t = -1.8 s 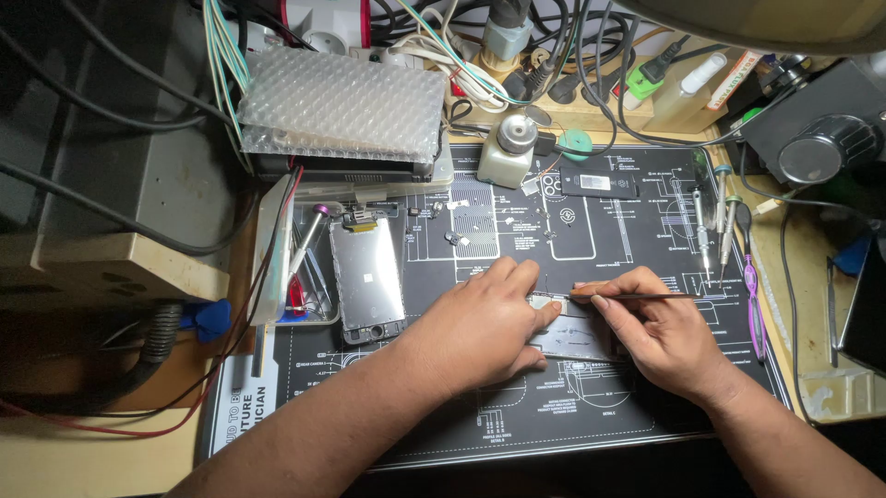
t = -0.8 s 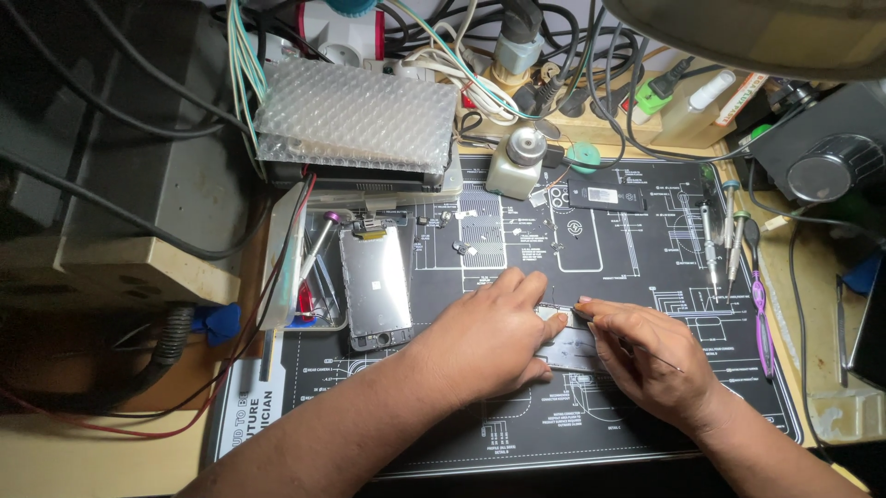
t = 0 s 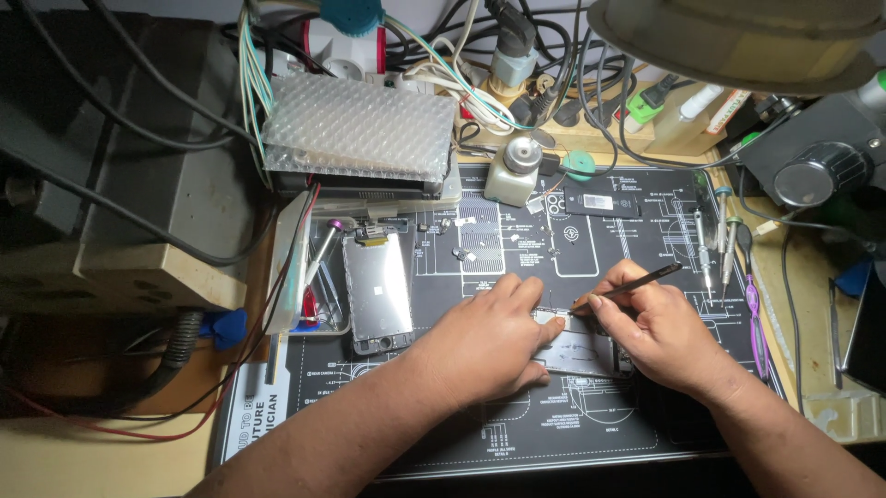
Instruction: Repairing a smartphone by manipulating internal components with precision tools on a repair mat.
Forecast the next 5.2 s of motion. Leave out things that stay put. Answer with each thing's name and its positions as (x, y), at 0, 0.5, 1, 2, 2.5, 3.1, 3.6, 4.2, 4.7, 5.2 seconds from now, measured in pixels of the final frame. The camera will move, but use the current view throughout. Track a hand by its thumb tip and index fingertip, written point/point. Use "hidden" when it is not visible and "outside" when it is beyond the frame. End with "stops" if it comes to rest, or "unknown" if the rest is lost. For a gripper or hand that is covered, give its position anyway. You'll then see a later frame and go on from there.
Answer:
black tweezers: (629, 285) (625, 279) (636, 287) (650, 297) (626, 301) (612, 330) (623, 329) (623, 319) (611, 292) (542, 262)
small SIM card tray: hidden hidden hidden (559, 302) (559, 302) (559, 302) (560, 296) (559, 296) (543, 269) (481, 265)
left hand: (545, 384)/(554, 325) (546, 380)/(553, 331) (545, 381)/(553, 330) (545, 382)/(553, 328) (544, 384)/(549, 328) (544, 384)/(555, 325) (547, 379)/(554, 324) (547, 381)/(556, 323) (545, 365)/(558, 324) (551, 367)/(548, 362)
right hand: (596, 302)/(595, 307) (589, 296)/(585, 304) (602, 295)/(598, 301) (614, 296)/(615, 292) (594, 312)/(591, 300) (595, 325)/(587, 321) (596, 329)/(592, 313) (595, 316)/(595, 307) (586, 291)/(583, 287) (514, 266)/(515, 263)

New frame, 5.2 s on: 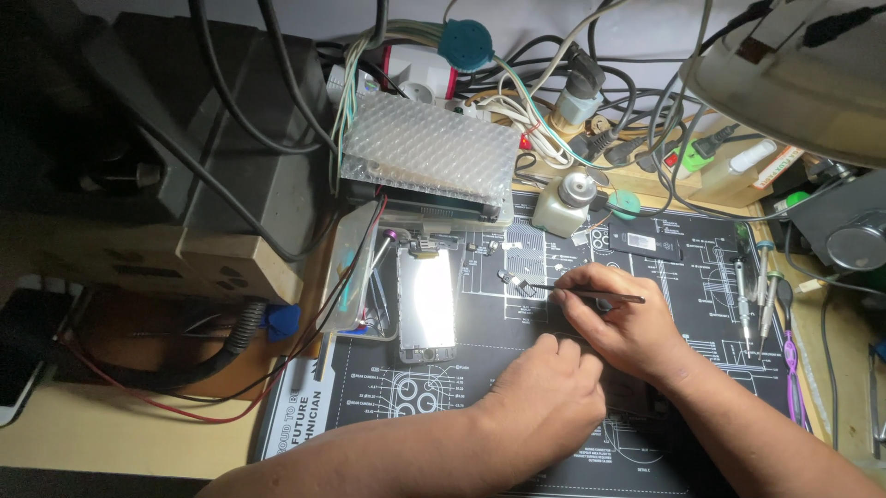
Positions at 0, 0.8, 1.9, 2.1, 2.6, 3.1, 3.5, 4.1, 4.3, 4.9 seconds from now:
open silver phone housing: (615, 386) (611, 381) (616, 361) (615, 365) (621, 373) (599, 388) (608, 394) (604, 393) stops
black tweezers: (590, 293) (668, 278) (709, 306) (695, 290) (689, 338) (689, 338) (671, 452) (655, 440) stops
phone logic board: hidden hidden (612, 336) (612, 340) (617, 349) (585, 364) hidden hidden hidden hidden
left hand: (586, 397)/(581, 392) (578, 367)/(578, 370) (578, 341)/(596, 306) (575, 344)/(592, 314) (599, 366)/(587, 327) (563, 433)/(544, 355) (577, 385)/(601, 372) (584, 428)/(603, 376) stops
right hand: (561, 294)/(562, 291) (635, 284)/(635, 275) (702, 336)/(675, 287) (705, 337)/(683, 278) (698, 306)/(676, 300) (688, 298)/(689, 291) (671, 438)/(675, 410) (648, 431)/(647, 408) stops

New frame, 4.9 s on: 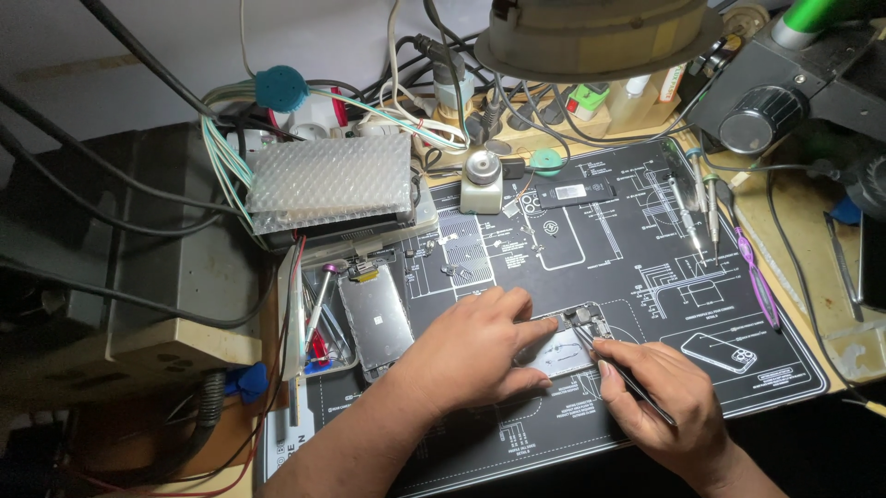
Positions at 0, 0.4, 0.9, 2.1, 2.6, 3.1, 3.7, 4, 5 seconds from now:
black tweezers: (623, 375) (608, 382) (604, 384) (668, 325) (637, 265) (646, 277) stops
phone logic board: hidden hidden hidden (546, 321) (555, 321) (539, 321) (535, 320) (535, 323) (613, 213)
left hand: (546, 388)/(552, 331) (549, 384)/(559, 332) (548, 383)/(556, 329) (530, 402)/(522, 317) (519, 375)/(535, 302) (516, 385)/(531, 284) (511, 387)/(527, 259) (512, 388)/(530, 265) (516, 403)/(527, 321)
right hand: (606, 369)/(598, 349) (592, 385)/(579, 351) (602, 388)/(578, 353) (643, 327)/(640, 296) (645, 291)/(634, 270) (573, 333)/(562, 317) (573, 335)/(555, 317) (570, 344)/(553, 328) (628, 236)/(628, 228)

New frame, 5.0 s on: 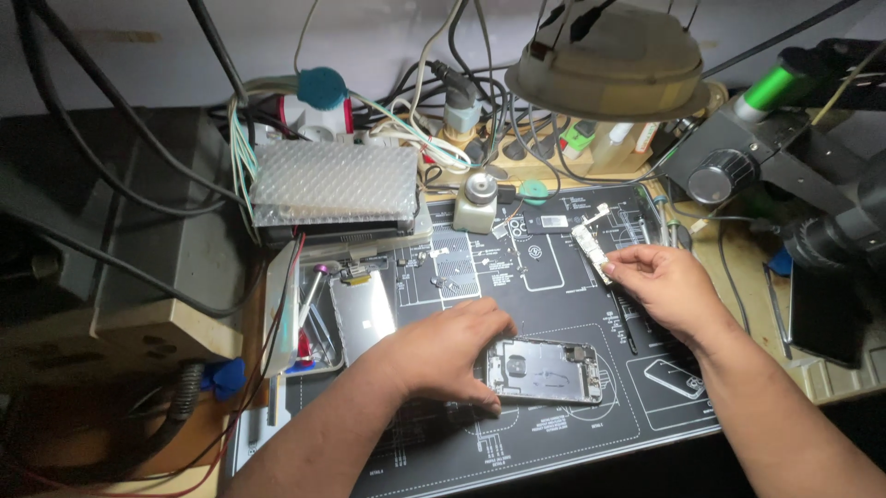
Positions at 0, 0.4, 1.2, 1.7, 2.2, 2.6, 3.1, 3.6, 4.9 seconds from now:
open silver phone housing: (544, 371) (543, 371) (538, 349) (546, 345) (545, 347) (547, 347) (546, 344) (547, 344) (544, 353)
phone logic board: (591, 246) (568, 232) (560, 241) stops
left hand: (497, 416)/(510, 338) (495, 415)/(510, 339) (495, 382)/(503, 313) (508, 372)/(506, 316) (506, 375)/(505, 316) (507, 377)/(506, 320) (507, 374)/(506, 320) (508, 373)/(506, 288) (492, 385)/(512, 304)
right hand: (604, 268)/(603, 261) (578, 250)/(577, 247) (618, 269)/(619, 270) (620, 270)/(621, 272) (618, 272)/(620, 273) (617, 272)/(620, 274) (616, 273)/(618, 277) (616, 274)/(618, 277) (664, 245)/(663, 260)

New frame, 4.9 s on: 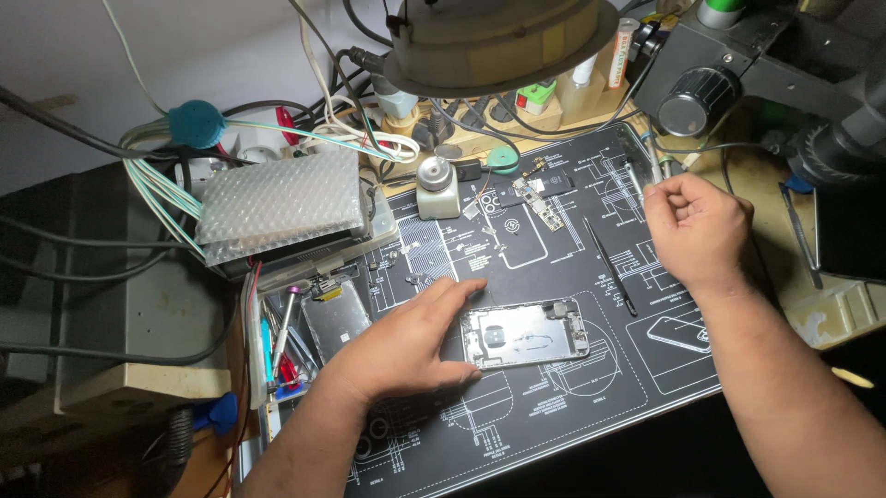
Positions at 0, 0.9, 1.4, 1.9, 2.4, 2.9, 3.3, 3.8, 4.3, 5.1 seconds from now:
silver precision screwdriver: (638, 187) (617, 187) (583, 316) (547, 362) (540, 357) (595, 348) (599, 346) (560, 342) (540, 351) (538, 348)
left hand: (474, 377)/(484, 288) (469, 382)/(473, 293) (486, 375)/(482, 269) (479, 323)/(472, 310) (484, 314)/(484, 311) (521, 351)/(503, 352) (538, 369)/(546, 358) (455, 304)/(459, 300) (471, 323)/(479, 316) (479, 322)/(483, 317)
right hand: (653, 187)/(654, 203) (625, 198)/(631, 201) (574, 330)/(573, 318) (541, 364)/(542, 347) (540, 361)/(544, 352) (589, 351)/(593, 345) (590, 343)/(591, 336) (559, 347)/(561, 339) (542, 357)/(544, 351) (544, 355)/(547, 348)

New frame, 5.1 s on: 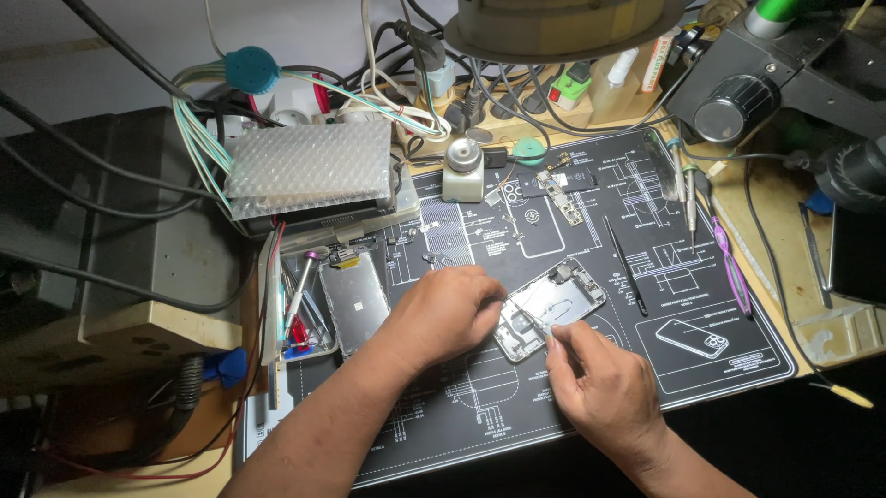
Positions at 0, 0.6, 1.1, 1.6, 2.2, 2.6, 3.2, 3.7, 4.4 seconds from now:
open silver phone housing: (548, 310) (549, 303) (550, 303) (550, 303) (549, 303) (550, 303) (549, 303) (548, 303) (552, 339)
silver precision screwdriver: (551, 338) (544, 330) (543, 322) (537, 326) (539, 323) (543, 329) (542, 329) (549, 333) (562, 219)
right hand: (556, 345)/(559, 339) (546, 341)/(546, 333) (539, 324)/(563, 353) (538, 328)/(556, 351) (538, 328)/(562, 351) (535, 339)/(559, 342) (535, 339)/(561, 344) (548, 339)/(568, 354) (577, 241)/(554, 220)

